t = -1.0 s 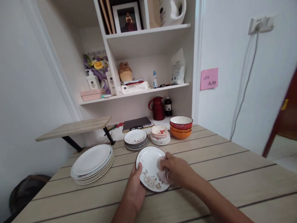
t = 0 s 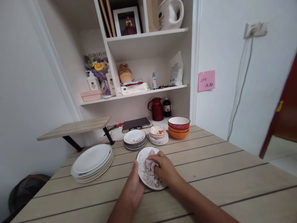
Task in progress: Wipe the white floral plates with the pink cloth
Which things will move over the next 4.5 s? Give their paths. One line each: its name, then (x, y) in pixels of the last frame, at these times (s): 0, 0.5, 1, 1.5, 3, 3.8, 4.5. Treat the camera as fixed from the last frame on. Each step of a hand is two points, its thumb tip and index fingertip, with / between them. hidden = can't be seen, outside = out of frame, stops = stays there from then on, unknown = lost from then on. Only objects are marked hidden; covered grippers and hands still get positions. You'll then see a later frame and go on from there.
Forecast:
pink cloth: (151, 163) (140, 164) (144, 170) (144, 166) (147, 165) (152, 169) (148, 169)
left hand: (138, 159)/(150, 156) (136, 160)/(148, 158) (143, 161)/(146, 159) (145, 162)/(144, 156) (147, 166)/(145, 157) stops
right hand: (158, 167)/(147, 159) (147, 185)/(146, 182) (149, 186)/(145, 175) (143, 181)/(139, 159) (153, 175)/(144, 154) (156, 163)/(153, 153) (154, 176)/(148, 158)

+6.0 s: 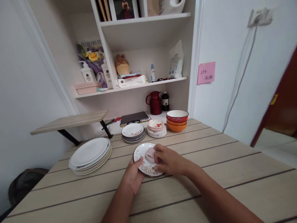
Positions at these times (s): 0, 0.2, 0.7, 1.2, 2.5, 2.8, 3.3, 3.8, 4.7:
white floral plate: (149, 160) (150, 160) (150, 160) (150, 160) (151, 161) (152, 160) (152, 161) (150, 160) (156, 164)
pink cloth: (151, 155) (150, 154) (148, 153) (151, 154) (143, 157) (151, 145) (145, 154) (146, 155) (141, 156)
left hand: (145, 157)/(144, 150) (145, 157)/(144, 150) (144, 156)/(144, 150) (143, 156)/(144, 150) (138, 153)/(144, 149) (139, 152)/(143, 148) (141, 153)/(144, 149) (139, 153)/(144, 149) (142, 154)/(145, 149)
right hand: (157, 168)/(157, 165) (154, 169)/(156, 159) (153, 156)/(146, 149) (157, 162)/(146, 155) (150, 160)/(142, 156) (154, 148)/(148, 146) (153, 154)/(143, 149) (153, 168)/(145, 158) (147, 155)/(141, 153)

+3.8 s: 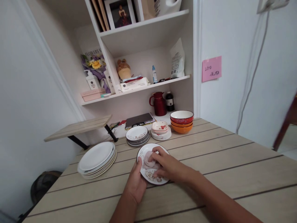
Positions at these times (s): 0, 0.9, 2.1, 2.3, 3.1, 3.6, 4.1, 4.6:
white floral plate: (154, 164) (160, 169) (156, 165) (157, 165) (159, 168) (161, 169) (156, 164) (155, 164)
pink cloth: (149, 160) (144, 160) (147, 156) (155, 150) (152, 147) (148, 170) (164, 168) (150, 162)
right hand: (158, 173)/(149, 163) (150, 160)/(144, 158) (153, 159)/(147, 154) (162, 152)/(156, 148) (157, 151)/(152, 146) (154, 172)/(145, 170) (171, 170)/(164, 168) (155, 165)/(150, 160)

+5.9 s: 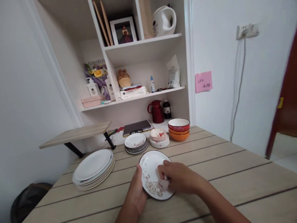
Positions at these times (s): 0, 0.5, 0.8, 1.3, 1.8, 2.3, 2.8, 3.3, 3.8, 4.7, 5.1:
white floral plate: (157, 175) (160, 178) (162, 179) (163, 181) (162, 180) (163, 182) (163, 181) (155, 173) (155, 173) (154, 172) (158, 176)
pink cloth: (163, 180) (155, 156) (149, 162) (151, 186) (161, 199) (158, 164) (149, 164) (162, 173) (153, 171) (157, 185) (153, 159)
left hand: (141, 164)/(149, 161) (142, 164)/(151, 160) (142, 164)/(152, 161) (138, 165)/(153, 164) (142, 164)/(156, 164) (144, 164)/(156, 163) (144, 164)/(153, 162) (142, 164)/(146, 159) (142, 164)/(148, 159) stops
right hand: (170, 185)/(163, 179) (159, 159)/(156, 154) (154, 164)/(149, 159) (158, 190)/(150, 189) (168, 203)/(159, 195) (158, 166)/(159, 160) (158, 166)/(150, 164) (168, 175)/(161, 174) (159, 172)/(152, 168) (165, 190)/(155, 186) (160, 162)/(153, 158)

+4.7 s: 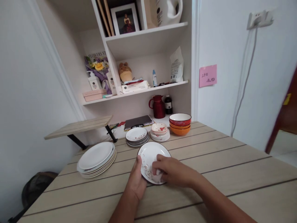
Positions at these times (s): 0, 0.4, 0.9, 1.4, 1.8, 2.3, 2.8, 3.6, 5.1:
white floral plate: (155, 163) (158, 167) (159, 167) (156, 164) (157, 165) (156, 165) (161, 170) (160, 168) (156, 169)
pink cloth: (157, 175) (154, 151) (148, 157) (163, 164) (148, 163) (165, 169) (150, 151) (147, 155) (155, 169)
right hand: (164, 180)/(155, 176) (160, 154)/(154, 150) (154, 159)/(147, 155) (170, 165)/(164, 164) (155, 165)/(148, 161) (172, 172)/(166, 169) (156, 153)/(150, 149) (153, 158)/(147, 154) (165, 169)/(156, 169)

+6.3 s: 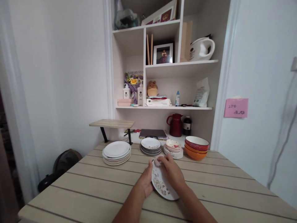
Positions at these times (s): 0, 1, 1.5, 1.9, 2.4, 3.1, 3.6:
white floral plate: (166, 178) (164, 174) (166, 178) (163, 174) (165, 176) (165, 176) (163, 173)
pink cloth: (157, 162) (168, 187) (154, 165) (169, 172) (167, 165) (163, 160) (163, 189)
right hand: (164, 166)/(158, 163) (176, 190)/(167, 187) (160, 168)/(154, 164) (174, 174)/(169, 172) (173, 169)/(168, 165) (169, 163)/(164, 160) (170, 193)/(164, 189)

